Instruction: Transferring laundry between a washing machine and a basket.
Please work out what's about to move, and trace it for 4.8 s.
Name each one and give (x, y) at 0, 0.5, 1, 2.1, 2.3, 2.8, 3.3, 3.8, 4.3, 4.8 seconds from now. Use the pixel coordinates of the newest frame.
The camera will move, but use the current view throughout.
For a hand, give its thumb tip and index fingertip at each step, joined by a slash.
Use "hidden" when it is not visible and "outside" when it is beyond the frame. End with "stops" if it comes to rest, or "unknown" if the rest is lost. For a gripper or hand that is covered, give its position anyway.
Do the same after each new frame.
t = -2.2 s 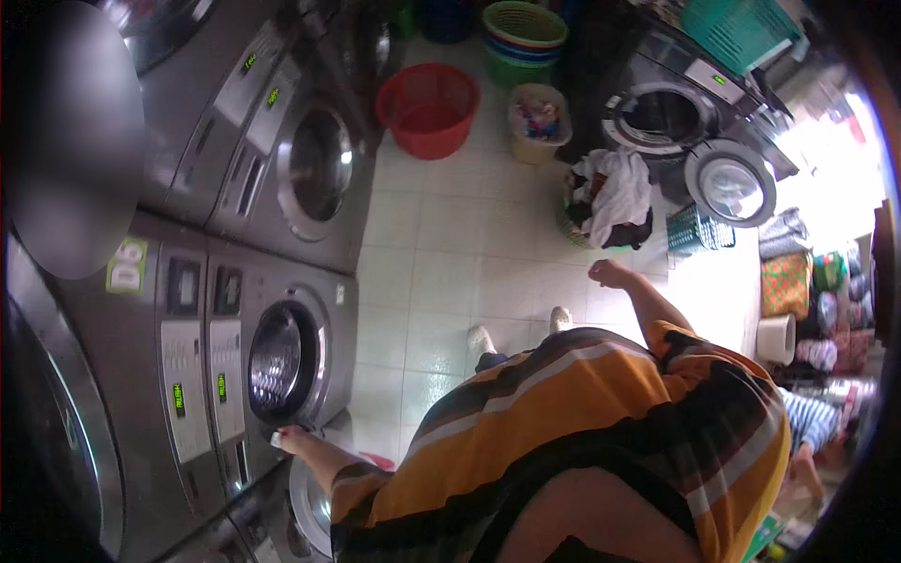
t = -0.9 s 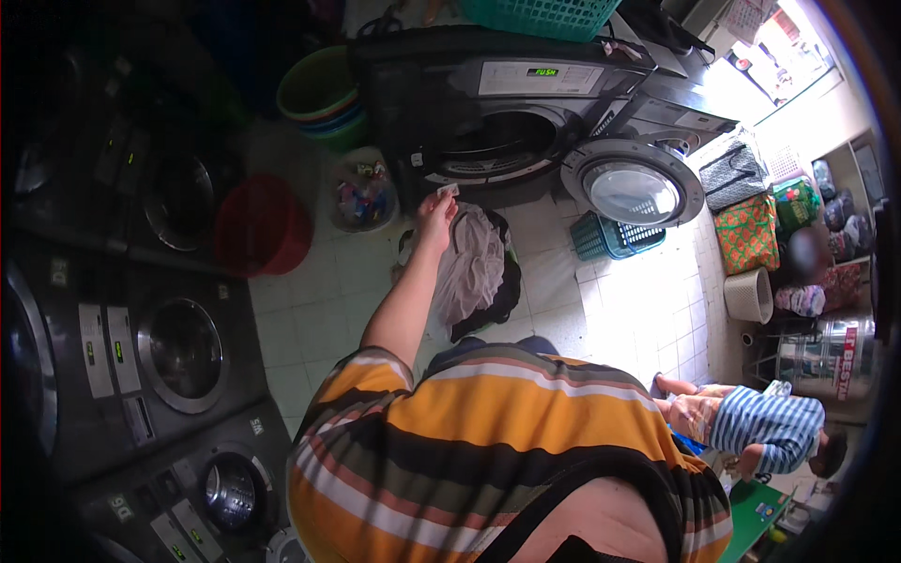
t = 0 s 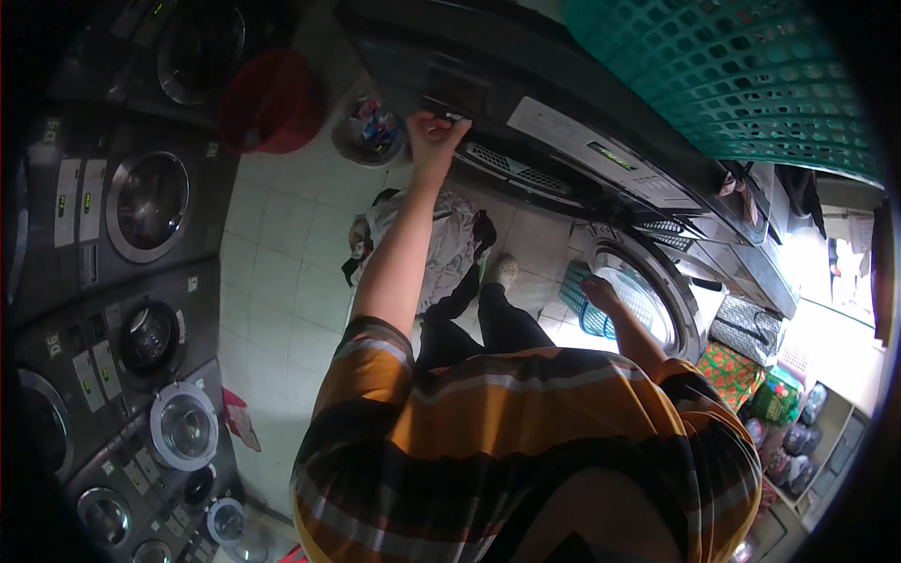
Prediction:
white handwritten label tag: (453, 117) (485, 91) stops
large light grey garment: (442, 246) (442, 246) (442, 246) (488, 229) (488, 227) (457, 211) (525, 142) (476, 136) hidden hidden
orange and black patterned garment: hidden hidden hidden (445, 229) (445, 229) (445, 229) (445, 229) (503, 221) (530, 99) hidden
grey garment: hidden hidden hidden hidden hidden hidden hidden hidden (541, 165) (492, 151)
bundle of white, beige and black clothes: hidden hidden (421, 208) (421, 208) (421, 208) (421, 208) (421, 208) (421, 208) (421, 208) (458, 229)
left hand: (464, 119)/(434, 115) (339, 219)/(337, 221) (356, 268)/(360, 270) (493, 256)/(458, 239) (494, 257)/(456, 235) (513, 259)/(510, 257) (517, 261)/(496, 233) (538, 256)/(527, 244) (488, 244)/(474, 232) (489, 257)/(453, 221)
right hand: (581, 282)/(581, 286) (510, 263)/(513, 262) (496, 254)/(490, 255) (514, 250)/(526, 234) (524, 249)/(546, 236) (531, 245)/(525, 224) (557, 113)/(563, 100) (541, 276)/(538, 232) (583, 94)/(590, 84) (528, 185)/(523, 152)

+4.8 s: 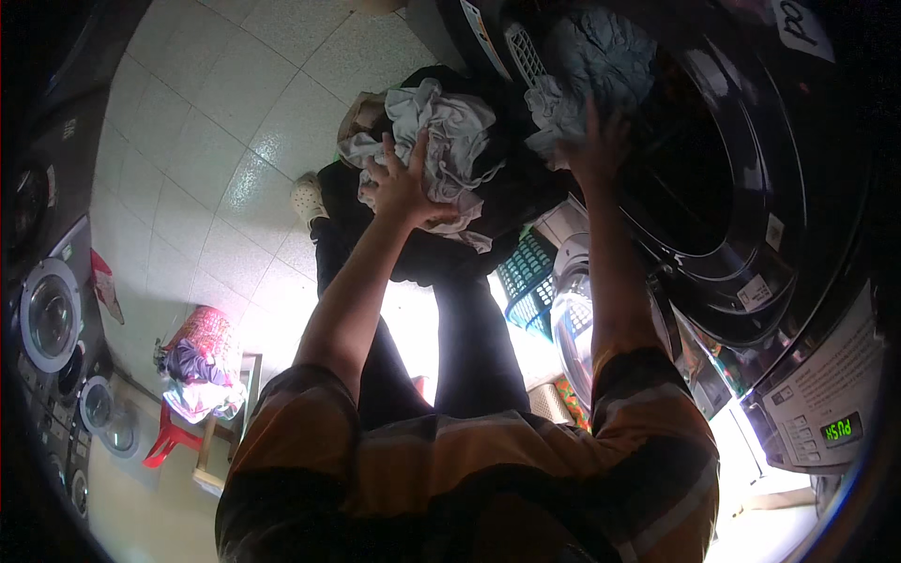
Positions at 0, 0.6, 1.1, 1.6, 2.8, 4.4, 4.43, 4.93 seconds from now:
grey garment: (591, 77) (609, 46) (609, 46) (609, 46) hidden hidden hidden hidden
bundle of white, beige and black clothes: (429, 162) (433, 163) (438, 158) (543, 171) (561, 73) hidden hidden hidden
bundle of navy and dark clothes: hidden hidden hidden (418, 104) (418, 104) (494, 184) (528, 176) (613, 71)
left hand: (450, 214)/(422, 131) (399, 162)/(332, 142) (415, 187)/(374, 134) (532, 164)/(523, 133) (624, 128)/(583, 71) (489, 199)/(475, 177) (522, 200)/(506, 170) (669, 103)/(671, 81)
right hand: (559, 139)/(587, 95) (609, 125)/(632, 124) (481, 204)/(512, 190) (626, 227)/(628, 211) (680, 147)/(684, 138) (545, 256)/(557, 240) (559, 259)/(573, 244) (688, 124)/(709, 114)

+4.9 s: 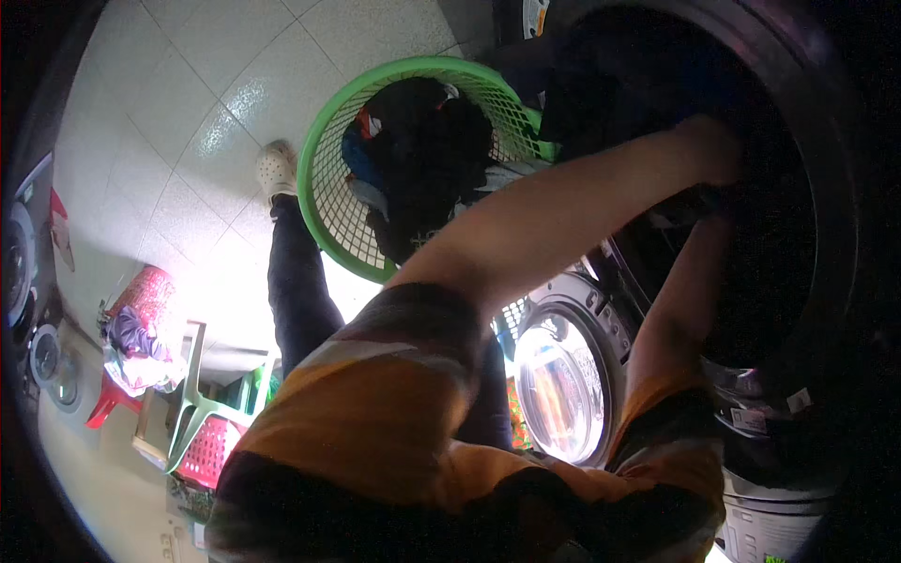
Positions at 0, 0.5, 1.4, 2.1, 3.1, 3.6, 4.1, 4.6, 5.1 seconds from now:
bundle of navy and dark clothes: (648, 106) (634, 124) (669, 131) (676, 168) hidden hidden hidden hidden hidden
bundle of black, blue and red clothes: (418, 155) (418, 155) (385, 154) (412, 153) (464, 183) (688, 101) hidden hidden hidden
bundle of black, maroon and white clothes: hidden hidden hidden hidden hidden (400, 142) (410, 134) (415, 140) (506, 174)
left hand: (712, 170)/(718, 145) (602, 130)/(535, 83) (407, 191)/(369, 174) (386, 156)/(349, 164) (428, 180)/(421, 162) (810, 192)/(804, 162) (374, 150)/(373, 166) (376, 121)/(355, 158) (483, 177)/(464, 134)
right hand: (709, 184)/(735, 181) (556, 185)/(621, 184) (732, 57)/(752, 75) (455, 172)/(474, 167) (523, 203)/(515, 187) (669, 189)/(679, 177) (447, 113)/(466, 125) (429, 133)/(458, 127) (545, 210)/(524, 187)

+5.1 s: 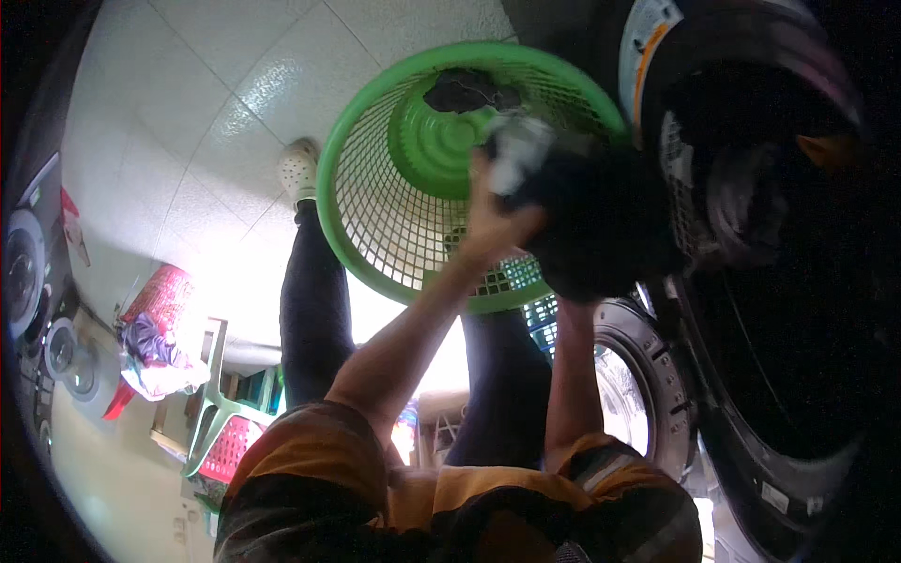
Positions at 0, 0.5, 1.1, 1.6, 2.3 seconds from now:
green plastic laundry basket: (465, 175) (465, 175) (465, 173) (382, 93) (198, 49)
bundle of black, maroon and white clothes: (577, 204) (806, 216) (782, 227) stops
small dark grey cloth: (467, 91) (467, 91) (451, 152) (792, 280) hidden
left hand: (550, 206)/(529, 150) (719, 276)/(738, 251) (335, 203)/(329, 187) (242, 146)/(237, 140) (190, 160)/(204, 152)
right hand: (610, 241)/(588, 212) (800, 258)/(819, 270) (444, 151)/(449, 141) (771, 263)/(785, 249) (622, 269)/(626, 261)

